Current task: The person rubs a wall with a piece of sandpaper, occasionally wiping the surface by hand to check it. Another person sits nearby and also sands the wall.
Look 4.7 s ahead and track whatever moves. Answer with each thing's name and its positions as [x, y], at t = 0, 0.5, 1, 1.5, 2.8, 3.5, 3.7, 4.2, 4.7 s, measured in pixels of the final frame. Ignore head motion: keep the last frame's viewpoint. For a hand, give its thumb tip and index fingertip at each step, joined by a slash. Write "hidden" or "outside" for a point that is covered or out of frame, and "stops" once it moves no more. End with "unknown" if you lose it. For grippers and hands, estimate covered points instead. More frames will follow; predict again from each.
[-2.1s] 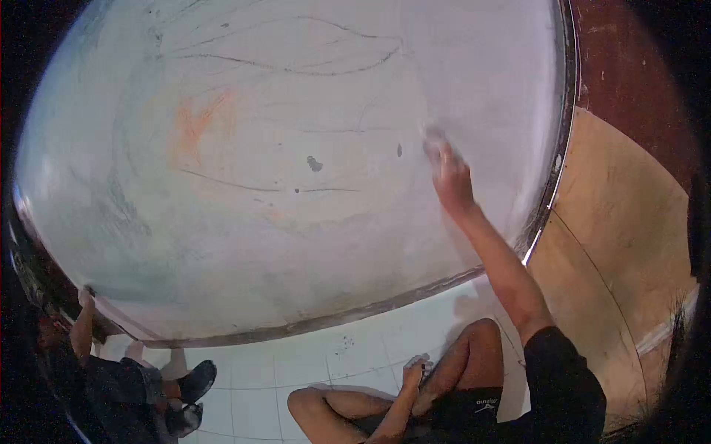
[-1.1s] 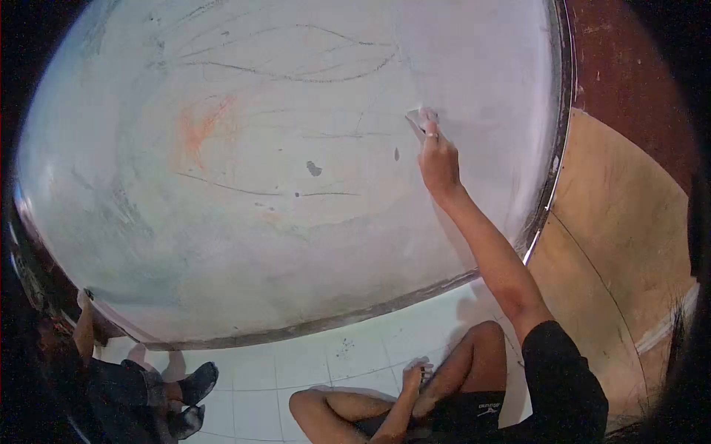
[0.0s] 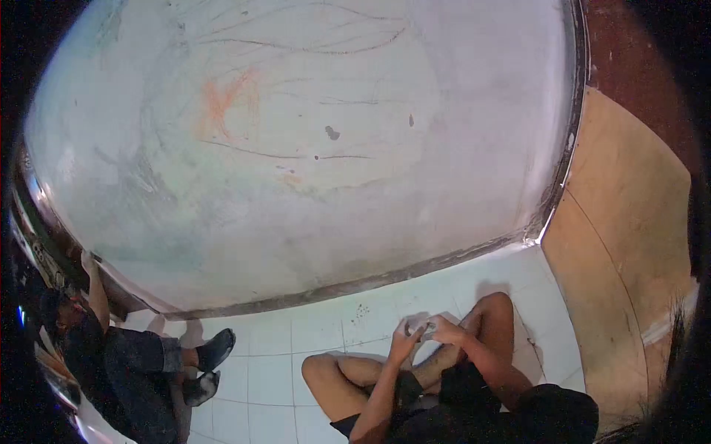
folded sandpaper: [423, 326] [417, 317] [335, 204] [334, 207] [331, 200] [329, 207] stops
cigarette: hidden hidden hidden hidden [488, 307] [528, 340] [526, 337] [564, 356] [553, 331]
left hand: [426, 327]/[419, 320] [419, 322]/[422, 317] [343, 211]/[327, 195] [343, 213]/[328, 196] [341, 210]/[333, 191] [339, 217]/[330, 196] stops
right hand: [423, 333]/[422, 327] [428, 308]/[429, 302] [446, 277]/[424, 283] [417, 319]/[423, 312] [481, 309]/[482, 301] [525, 349]/[534, 337] [524, 346]/[532, 338] [560, 359]/[564, 354] [548, 340]/[551, 333]

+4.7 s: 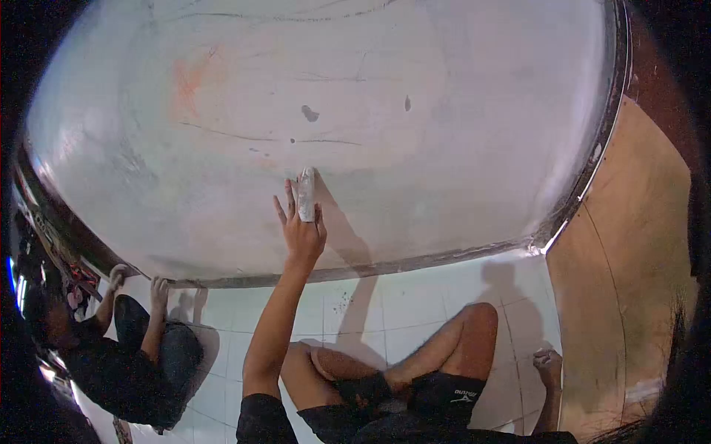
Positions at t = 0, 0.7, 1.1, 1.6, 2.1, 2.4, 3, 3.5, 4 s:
folded sandpaper: [307, 194] [308, 193] [302, 193] [302, 192] [306, 193] [306, 194] [382, 210] [304, 189] [373, 306]
cigarette: [541, 354] [557, 402] [536, 381] [525, 370] [519, 365] [518, 369] [513, 302] [458, 329] [417, 318]
left hand: [317, 205]/[304, 180] [323, 205]/[309, 184] [320, 203]/[304, 184] [320, 203]/[301, 186] [323, 202]/[303, 182] [318, 202]/[304, 182] [369, 226]/[386, 205] [317, 205]/[321, 176] [368, 308]/[370, 306]
right hand: [535, 363]/[539, 357] [568, 398]/[587, 381] [591, 407]/[623, 395] [564, 370]/[557, 360] [519, 367]/[522, 365] [514, 370]/[518, 368] [498, 299]/[500, 299] [450, 323]/[454, 322] [410, 320]/[415, 312]

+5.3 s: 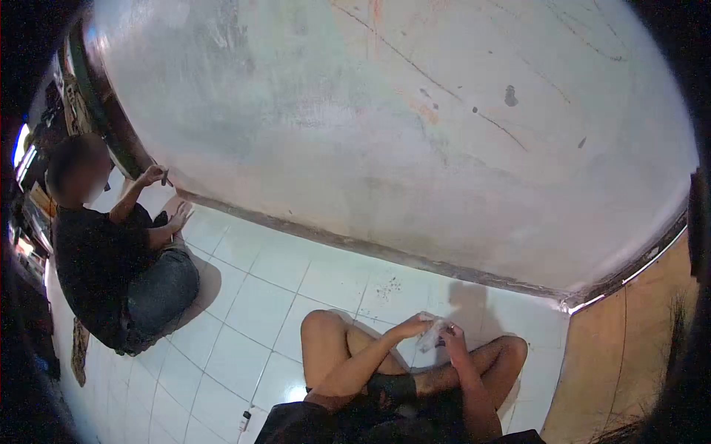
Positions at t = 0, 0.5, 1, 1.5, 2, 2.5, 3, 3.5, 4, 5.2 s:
folded sandpaper: [431, 334] [443, 327] [440, 161] [414, 121] [365, 67] [439, 141] [388, 91] [362, 91] [403, 123] [410, 119]
cigarette: hidden hidden hidden [413, 299] [418, 302] [419, 308] [423, 307] [422, 316] stops
left hand: [437, 324]/[439, 325] [437, 317]/[436, 316] [420, 293]/[420, 298] [424, 296]/[419, 300] [425, 300]/[417, 304] [424, 312]/[417, 311] [427, 313]/[421, 310] [425, 320]/[420, 316] [428, 321]/[422, 317] [420, 322]/[414, 317]
right hand: [440, 330]/[440, 324] [443, 327]/[441, 322] [432, 175]/[434, 149] [414, 137]/[404, 108] [372, 87]/[358, 58] [451, 156]/[432, 126] [404, 114]/[378, 81] [374, 112]/[358, 81] [410, 140]/[397, 106] [410, 141]/[405, 107]

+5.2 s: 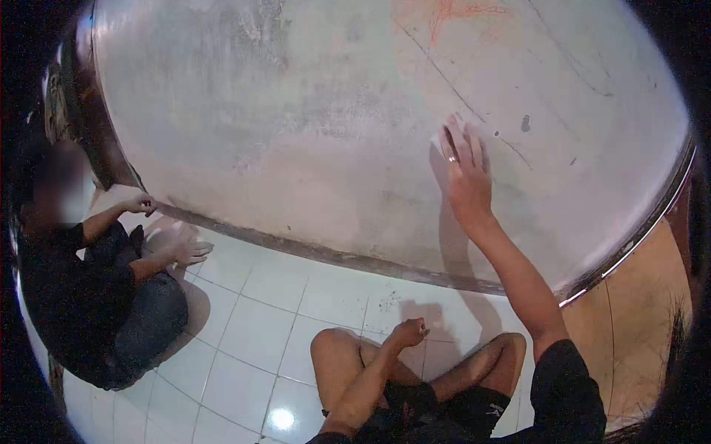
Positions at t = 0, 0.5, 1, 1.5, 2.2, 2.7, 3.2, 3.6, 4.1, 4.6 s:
folded sandpaper: [448, 142] [406, 83] [431, 109] [439, 126] [449, 138] [427, 117] [405, 120] [423, 130] [388, 84] [425, 113]
right hand: [445, 162]/[445, 131] [410, 102]/[406, 82] [427, 134]/[419, 115] [432, 152]/[435, 137] [443, 159]/[443, 144] [424, 139]/[424, 128] [406, 140]/[398, 120] [421, 154]/[417, 126] [387, 109]/[389, 101] [427, 137]/[420, 118]

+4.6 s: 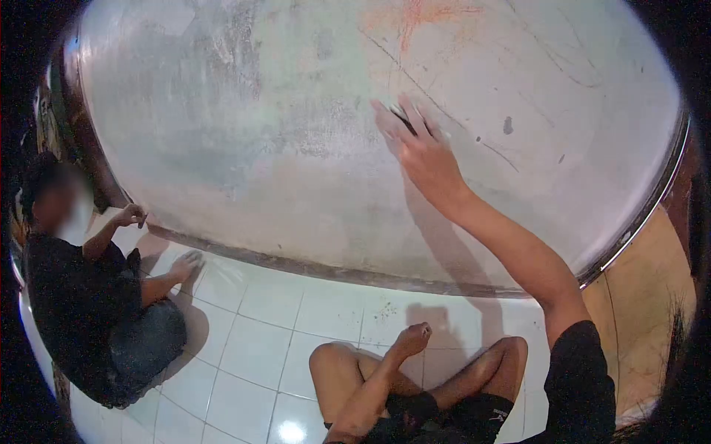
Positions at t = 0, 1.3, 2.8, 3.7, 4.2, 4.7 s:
folded sandpaper: [400, 122] [417, 138] [385, 89] [412, 131] [420, 344] [439, 347]
cigarette: [427, 330] [424, 325] [425, 326] [412, 336] hidden hidden
left hand: [428, 331]/[426, 330] [423, 326]/[427, 326] [425, 331]/[428, 331] [416, 339]/[415, 337] [431, 338]/[428, 334] [444, 350]/[437, 347]
right hand: [404, 146]/[396, 128] [412, 156]/[412, 143] [388, 111]/[383, 82] [420, 150]/[407, 125] [421, 354]/[422, 337] [440, 354]/[433, 348]

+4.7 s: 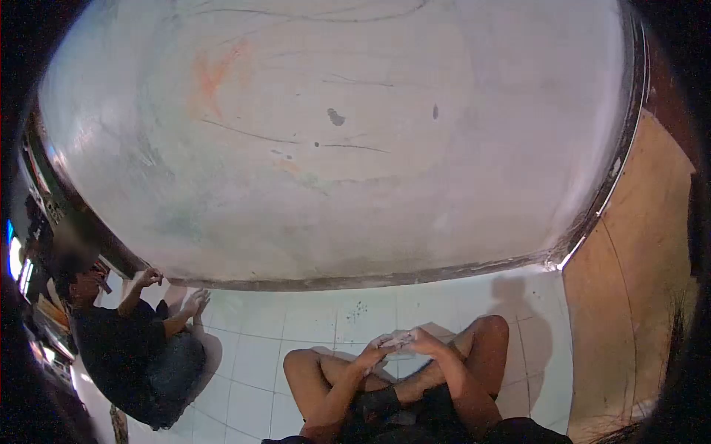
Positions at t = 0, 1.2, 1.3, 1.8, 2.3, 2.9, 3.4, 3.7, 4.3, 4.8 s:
folded sandpaper: [398, 341] [294, 178] [296, 180] [217, 139] [188, 129] [174, 105] [194, 129] [166, 112] [169, 110] [165, 97]
left hand: [398, 345]/[397, 342] [309, 176]/[278, 162] [314, 182]/[280, 167] [231, 133]/[202, 128] [211, 128]/[183, 122] [201, 101]/[171, 92] [212, 123]/[182, 118] [185, 111]/[163, 100] [189, 109]/[162, 95] [178, 92]/[159, 81]

